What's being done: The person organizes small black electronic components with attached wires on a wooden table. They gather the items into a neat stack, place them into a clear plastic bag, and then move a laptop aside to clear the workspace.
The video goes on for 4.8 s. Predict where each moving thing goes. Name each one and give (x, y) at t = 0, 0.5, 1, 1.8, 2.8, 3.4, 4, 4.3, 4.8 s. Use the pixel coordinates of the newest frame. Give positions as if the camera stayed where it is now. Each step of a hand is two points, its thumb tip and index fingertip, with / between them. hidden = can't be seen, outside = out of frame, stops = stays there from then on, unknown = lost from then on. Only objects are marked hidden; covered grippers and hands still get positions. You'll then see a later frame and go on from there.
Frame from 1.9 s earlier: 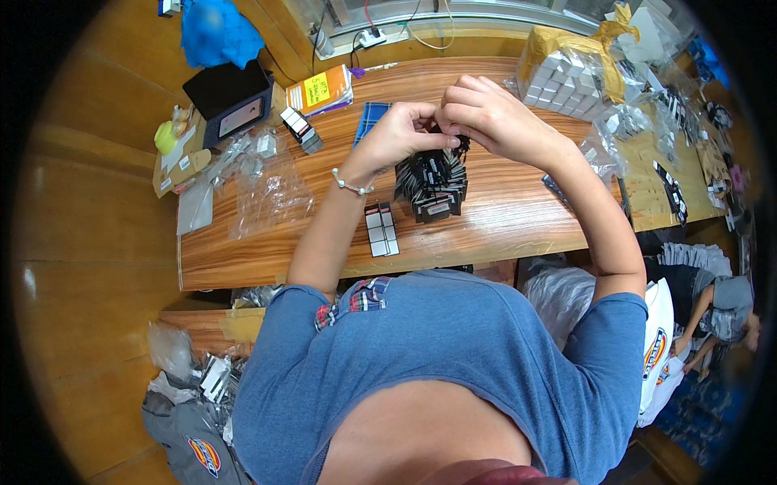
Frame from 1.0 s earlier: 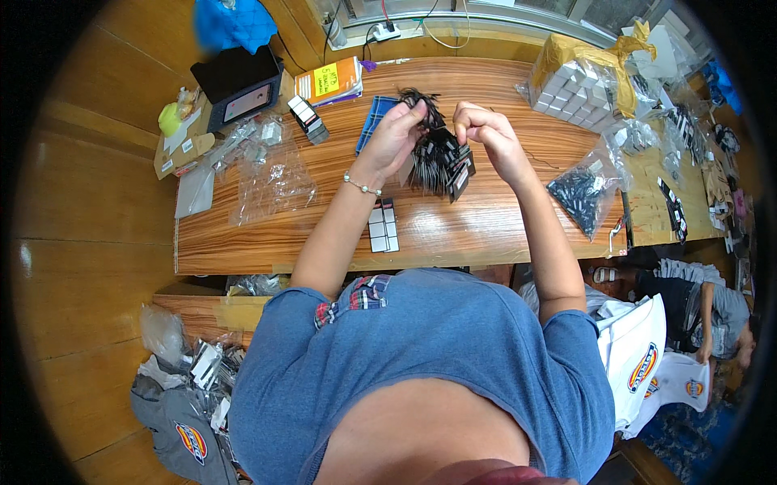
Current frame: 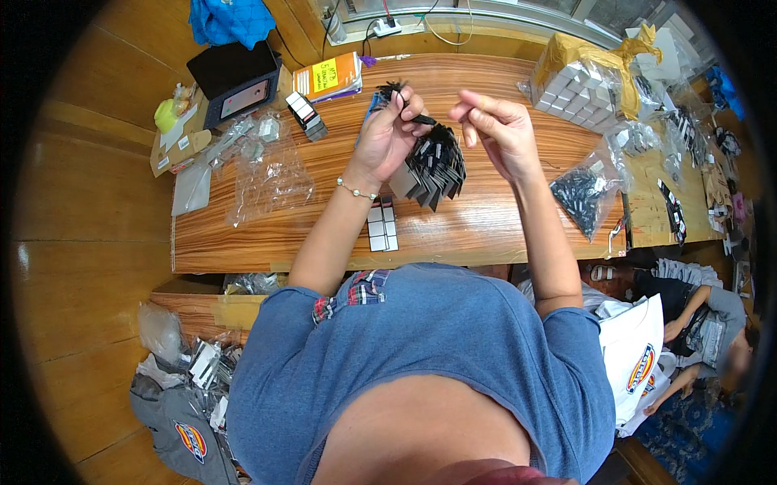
bundle of black hang tags with strings: (429, 158) (428, 147) (433, 167) (451, 172) (444, 154) (448, 152) (441, 120) (454, 79) (413, 42)
left hand: (398, 91)/(409, 102) (430, 94)/(431, 81) (433, 80)/(427, 90) (455, 144)/(434, 137) (444, 125)/(438, 116) (443, 119)/(438, 92) (466, 71)/(453, 65) (470, 26)/(473, 30) outside
right hand: (479, 117)/(462, 100) (431, 115)/(434, 103) (437, 127)/(432, 113) (466, 106)/(461, 99) (457, 87)/(449, 99) (450, 82)/(446, 98) (473, 36)/(465, 29) (454, 61)/(464, 38) (438, 42)/(447, 30)

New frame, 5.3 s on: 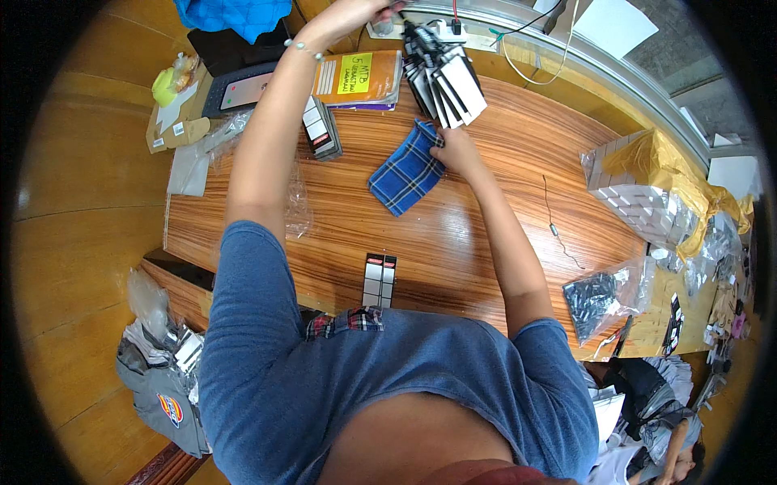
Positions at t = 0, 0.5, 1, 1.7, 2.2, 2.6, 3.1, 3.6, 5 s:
bundle of black hang tags with strings: (442, 75) (401, 110) stops
blue plaid cloth: (408, 169) (519, 249) outside (365, 293) (238, 210) (251, 208) stops
thin stack of white label cards: (379, 281) (379, 281) (379, 281) (379, 281) (382, 280) (385, 287) (362, 256) (408, 194) (384, 224)
left hand: (396, 2)/outside (345, 54)/(325, 22) (343, 192)/(307, 143) (337, 296)/(378, 265) (285, 205)/(252, 177) (355, 267)/(341, 236) (355, 265)/(355, 249) (360, 249)/(340, 222) (351, 360)/(319, 355)
right hand: (434, 152)/(437, 139) (542, 253)/(521, 184) outside (381, 323)/(376, 281) (386, 287)/(362, 285) (391, 279)/(380, 270) (379, 263)/(373, 246) (431, 205)/(426, 194) (408, 228)/(394, 215)

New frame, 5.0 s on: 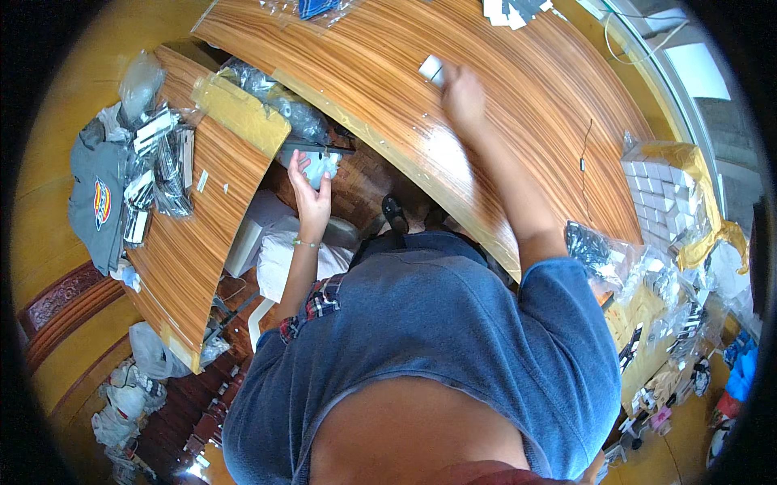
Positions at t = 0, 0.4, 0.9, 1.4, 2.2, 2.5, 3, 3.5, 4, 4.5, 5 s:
thin stack of white label cards: (435, 70) (442, 24) (406, 24) (377, 128) (527, 178) (481, 155) (546, 236) (487, 139) (445, 123) (432, 64) (421, 84)
left hand: (326, 174)/(295, 150) (313, 185)/(283, 166) (333, 197)/(304, 178) (340, 196)/(311, 175) (349, 93)/(348, 59) (357, 101)/(361, 67) (417, 114)/(421, 75) (407, 137)/(401, 105) (465, 114)/(474, 111) (414, 37)/(430, 43) outside
right hand: (455, 84)/(448, 67) (451, 37)/(447, 24) (415, 38)/(410, 25) (395, 122)/(369, 121) (521, 195)/(535, 179) (487, 178)/(494, 154) (531, 240)/(549, 231) (494, 158)/(496, 141) (448, 126)/(444, 116) (445, 98)/(447, 91) (438, 101)/(441, 97)

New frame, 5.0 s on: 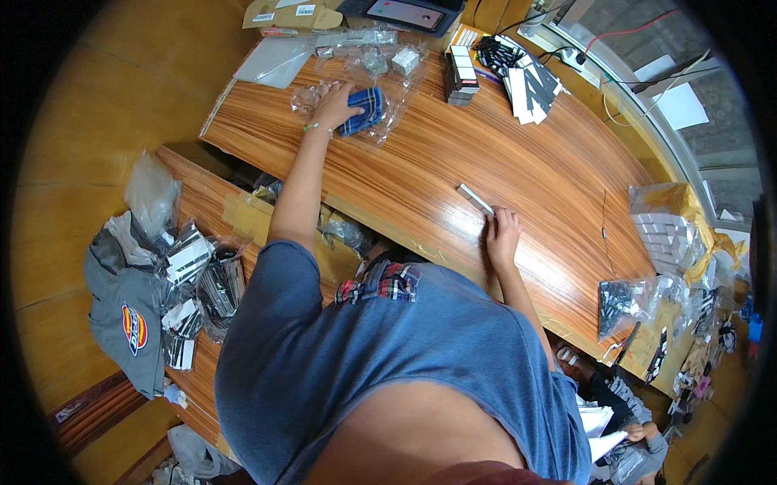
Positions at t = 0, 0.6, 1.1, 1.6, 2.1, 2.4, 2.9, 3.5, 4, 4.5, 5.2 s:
blue plaid cloth: (361, 110) (300, 259) hidden hidden hidden hidden hidden hidden hidden hidden (305, 262)
thin stack of white label cards: (476, 200) (489, 143) (497, 102) (474, 97) (474, 98) (475, 106) (473, 111) (472, 118) hidden hidden hidden
thick stack of white label cards: (460, 75) (460, 75) (460, 75) (460, 75) (449, 89) (451, 96) (453, 101) (450, 106) (481, 134) (508, 190) (490, 176)
left hand: (357, 105)/(350, 94) (294, 259)/(290, 240) (448, 69)/(445, 63) (460, 72)/(454, 76) (460, 86)/(447, 78) (461, 97)/(447, 84) (456, 103)/(447, 99) (445, 70)/(442, 69) (473, 114)/(473, 112) (491, 196)/(507, 172) (489, 189)/(481, 185)
right hand: (492, 214)/(494, 209) (493, 159)/(493, 155) (501, 117)/(501, 112) (486, 105)/(483, 93) (488, 105)/(480, 96) (491, 112)/(480, 102) (486, 118)/(479, 108) (480, 127)/(486, 121) (515, 131)/(518, 134) (501, 222)/(536, 186) (496, 206)/(516, 164)

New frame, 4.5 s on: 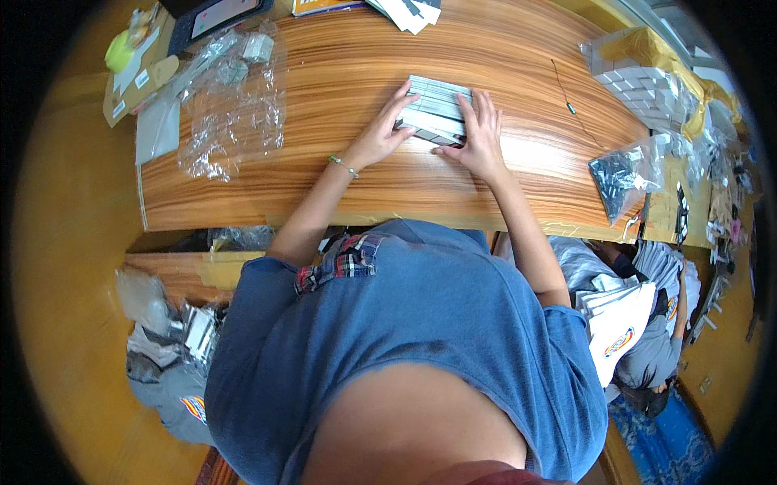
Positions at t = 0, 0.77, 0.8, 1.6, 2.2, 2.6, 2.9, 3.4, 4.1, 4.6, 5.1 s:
thick stack of white label cards: (435, 110) (410, 106) (409, 107) (429, 117) (465, 142) (456, 144) (454, 147) (453, 140) (455, 127) (543, 166) (526, 175)
clear plastic bag: (233, 109) (233, 109) (233, 109) (233, 109) (233, 109) (233, 109) (233, 109) (233, 109) (250, 63) (305, 120) (208, 75)
left hand: (416, 129)/(421, 96) (412, 123)/(401, 123) (411, 122)/(400, 124) (411, 127)/(395, 119) (455, 133)/(439, 103) (455, 131)/(460, 127) (455, 132)/(460, 129) (336, 86)/(340, 63) (235, 26)/(228, 18) (306, 100)/(296, 81) (180, 43)/(188, 42)
right hand: (444, 149)/(461, 94) (431, 134)/(426, 81) (430, 133)/(426, 81) (445, 140)/(442, 89) (470, 162)/(506, 122) (476, 168)/(484, 116) (475, 168)/(482, 119) (472, 167)/(473, 111) (460, 159)/(479, 101) (541, 188)/(570, 139) (523, 196)/(553, 146)

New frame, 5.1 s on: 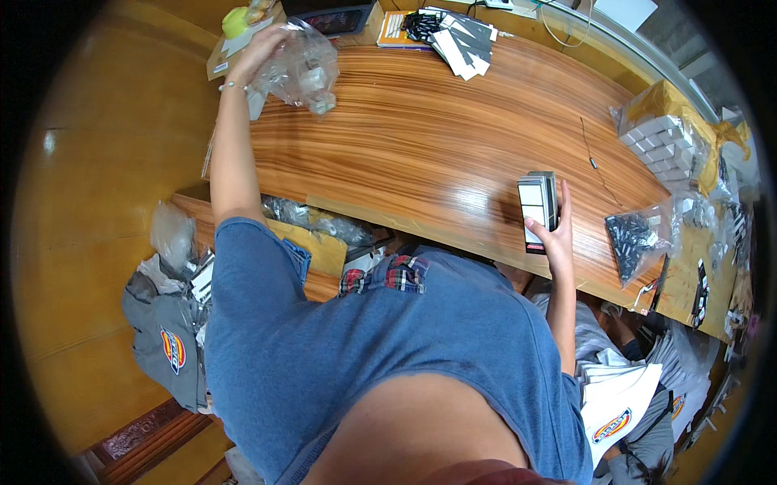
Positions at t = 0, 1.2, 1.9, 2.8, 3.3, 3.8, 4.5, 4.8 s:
thick stack of white label cards: (538, 211) (629, 308) (575, 244) (538, 202) (442, 124) (387, 55) stops
clear plastic bag: (300, 69) (583, 275) (572, 276) (517, 202) (402, 112) (354, 33) (409, 38) (409, 38)
left hand: (288, 34)/(294, 36) (630, 226)/(619, 213) (580, 298)/(599, 271) (534, 194)/(540, 128) (440, 90)/(447, 62) (354, 44)/(327, 27) (549, 165)/(555, 154) (586, 165)/(586, 158)
right hand: (528, 221)/(563, 183) (649, 371)/(641, 323) (586, 246)/(567, 236) (537, 188)/(572, 163) (454, 127)/(459, 87) (481, 185)/(489, 159) (676, 255)/(678, 249) (680, 242)/(679, 235)

